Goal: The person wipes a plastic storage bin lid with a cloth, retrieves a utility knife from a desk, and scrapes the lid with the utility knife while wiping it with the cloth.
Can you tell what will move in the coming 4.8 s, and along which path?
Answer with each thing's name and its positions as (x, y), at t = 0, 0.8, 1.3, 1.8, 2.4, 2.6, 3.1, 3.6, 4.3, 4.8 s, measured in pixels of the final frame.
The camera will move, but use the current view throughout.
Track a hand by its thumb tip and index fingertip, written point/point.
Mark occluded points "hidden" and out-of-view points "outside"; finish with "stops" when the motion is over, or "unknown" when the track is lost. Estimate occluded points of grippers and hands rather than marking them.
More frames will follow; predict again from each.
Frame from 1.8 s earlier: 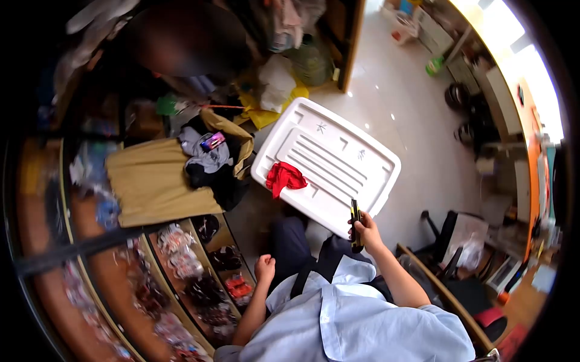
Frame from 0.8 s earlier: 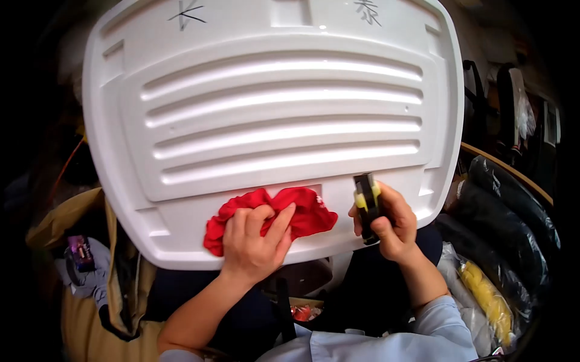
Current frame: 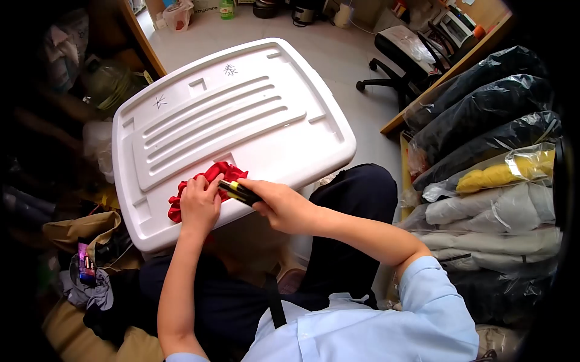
red cloth: (212, 179) (204, 165) (200, 164) (199, 164) (200, 165) (205, 164) (199, 169) (147, 207) (123, 237) (119, 237)
black and yellow utility knife: (245, 194) (229, 160) (226, 162) (224, 162) (231, 161) (243, 160) (253, 154) (189, 180) (137, 204) (139, 207)
left hand: (216, 193)/(220, 176) (219, 184)/(215, 167) (222, 187)/(218, 168) (219, 185)/(217, 169) (219, 184)/(216, 169) (218, 183)/(214, 168) (217, 188)/(217, 170) (164, 206)/(160, 195) (152, 234)/(140, 226) (145, 240)/(137, 232)
right hand: (258, 206)/(240, 178) (245, 171)/(234, 152) (243, 172)/(231, 154) (239, 174)/(229, 154) (243, 173)/(225, 152) (243, 171)/(230, 153) (245, 162)/(231, 150) (206, 184)/(184, 173) (151, 218)/(138, 197) (147, 222)/(144, 203)

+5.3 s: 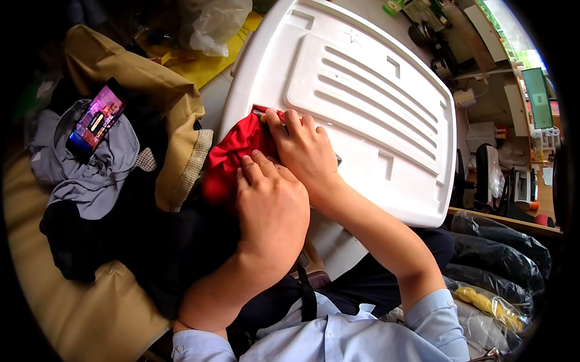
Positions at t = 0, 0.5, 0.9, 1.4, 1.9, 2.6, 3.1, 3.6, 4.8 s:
red cloth: (237, 152) (236, 154) (234, 152) (236, 152) (235, 153) (236, 150) (241, 150) (252, 140) (281, 76)
black and yellow utility knife: (292, 129) (309, 127) (307, 124) (298, 127) (304, 140) (304, 129) (320, 140) (303, 140) (460, 195)
left hand: (278, 181)/(265, 161) (280, 178)/(266, 159) (281, 176)/(267, 155) (281, 176)/(267, 158) (277, 180)/(266, 165) (280, 177)/(268, 165) (284, 175)/(270, 162) (278, 164)/(272, 151) (301, 34)/(299, 20)
right hand: (276, 142)/(277, 120) (279, 136)/(283, 117) (282, 132)/(283, 115) (278, 134)/(278, 114) (277, 141)/(284, 121) (278, 137)/(279, 118) (296, 142)/(297, 123) (309, 151)/(300, 137) (465, 194)/(461, 181)

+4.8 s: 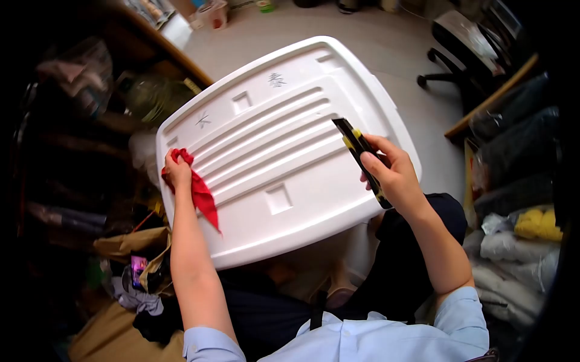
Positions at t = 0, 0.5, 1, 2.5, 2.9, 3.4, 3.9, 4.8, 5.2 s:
red cloth: (196, 188) (305, 160) (353, 151) (367, 161) (364, 156) (323, 122) (324, 93) (346, 140) (258, 163)
black and yellow utility knife: (362, 161) (414, 130) (438, 122) (408, 158) (416, 161) (422, 128) (414, 130) (404, 114) (403, 126)
left hand: (179, 157)/(172, 150) (336, 168)/(341, 146) (390, 163)/(392, 152) (377, 157)/(372, 148) (379, 170)/(378, 148) (325, 83)/(318, 71) (330, 57)/(319, 53) (375, 153)/(386, 132) (242, 148)/(233, 136)
right hand: (362, 156)/(355, 142) (418, 113)/(407, 106) (444, 104)/(432, 98) (400, 160)/(397, 154) (393, 158)/(394, 154) (426, 143)/(427, 134) (417, 144)/(420, 132) (406, 124)/(406, 113) (406, 138)/(405, 126)

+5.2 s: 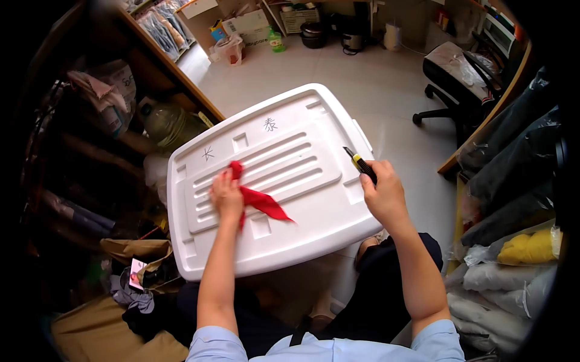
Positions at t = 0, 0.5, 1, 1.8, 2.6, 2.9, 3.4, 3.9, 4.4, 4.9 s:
red cloth: (249, 195) (284, 204) (266, 216) (300, 245) (223, 265) (241, 260) (222, 265) (254, 248) (261, 240) (263, 237)
black and yellow utility knife: (362, 167) (322, 181) (319, 180) (313, 182) (323, 180) (320, 180) (321, 180) (314, 181) (320, 182) (324, 181)
left hand: (236, 181)/(230, 170) (285, 192)/(278, 174) (272, 219)/(260, 198) (297, 255)/(302, 242) (231, 273)/(218, 264) (253, 259)/(245, 249) (214, 243)/(200, 239) (249, 237)/(249, 226) (260, 242)/(259, 235) (261, 236)/(259, 231)
right hand: (363, 176)/(365, 166) (326, 190)/(327, 180) (322, 187)/(324, 179) (314, 189)/(317, 180) (323, 191)/(326, 180) (320, 190)/(323, 181) (322, 187)/(324, 178) (317, 189)/(318, 180) (322, 191)/(324, 182) (327, 190)/(330, 182)

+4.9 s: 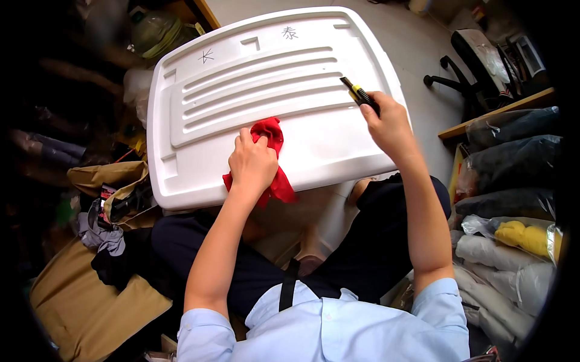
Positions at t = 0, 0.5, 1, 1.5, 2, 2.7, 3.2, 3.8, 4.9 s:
red cloth: (268, 154) (264, 148) (320, 122) (313, 108) (237, 128) (228, 117) (259, 112) (303, 98) (305, 102)
black and yellow utility knife: (361, 97) (376, 89) (372, 82) (367, 78) (367, 83) (370, 88) stops
left hand: (267, 152)/(263, 146) (256, 131)/(252, 120) (324, 109)/(326, 92) (332, 96)/(327, 80) (236, 108)/(228, 99) (235, 94)/(230, 90) (271, 103)/(265, 88) (323, 99)/(320, 82) (320, 110)/(314, 97)
right hand: (364, 106)/(366, 100) (378, 98)/(379, 86) (373, 93)/(372, 81) (369, 95)/(370, 79) (373, 101)/(372, 88) (378, 106)/(375, 90) (380, 107)/(378, 89) (379, 105)/(377, 88) (380, 102)/(376, 85)

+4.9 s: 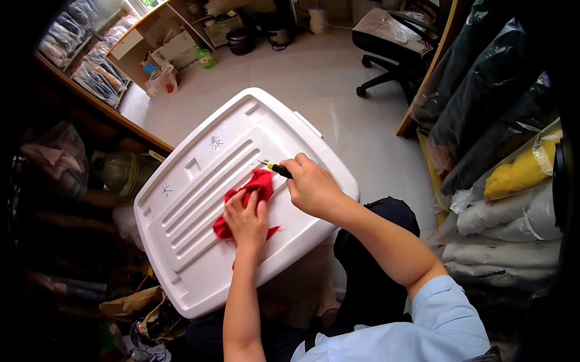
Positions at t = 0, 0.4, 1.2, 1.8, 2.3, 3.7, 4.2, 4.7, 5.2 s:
red cloth: (248, 204) (221, 242) (222, 245) (245, 200) (224, 229) (217, 226) (230, 206) (209, 216) (210, 217)
black and yellow utility knife: (281, 170) (294, 168) (295, 166) (288, 165) (288, 164) (299, 168) (293, 168) (298, 161) (297, 164)
left hand: (261, 204)/(253, 195) (213, 234)/(209, 231) (210, 227)/(208, 230) (250, 178)/(249, 171) (217, 195)/(216, 193) (213, 198)/(204, 193) (242, 179)/(234, 166) (219, 181)/(205, 177) (203, 184)/(204, 177)
right hand: (293, 180)/(285, 166) (304, 178)/(296, 163) (304, 178)/(298, 165) (298, 175)/(292, 162) (301, 176)/(293, 161) (313, 181)/(308, 171) (305, 179)/(297, 164) (309, 171)/(304, 160) (306, 173)/(298, 161)

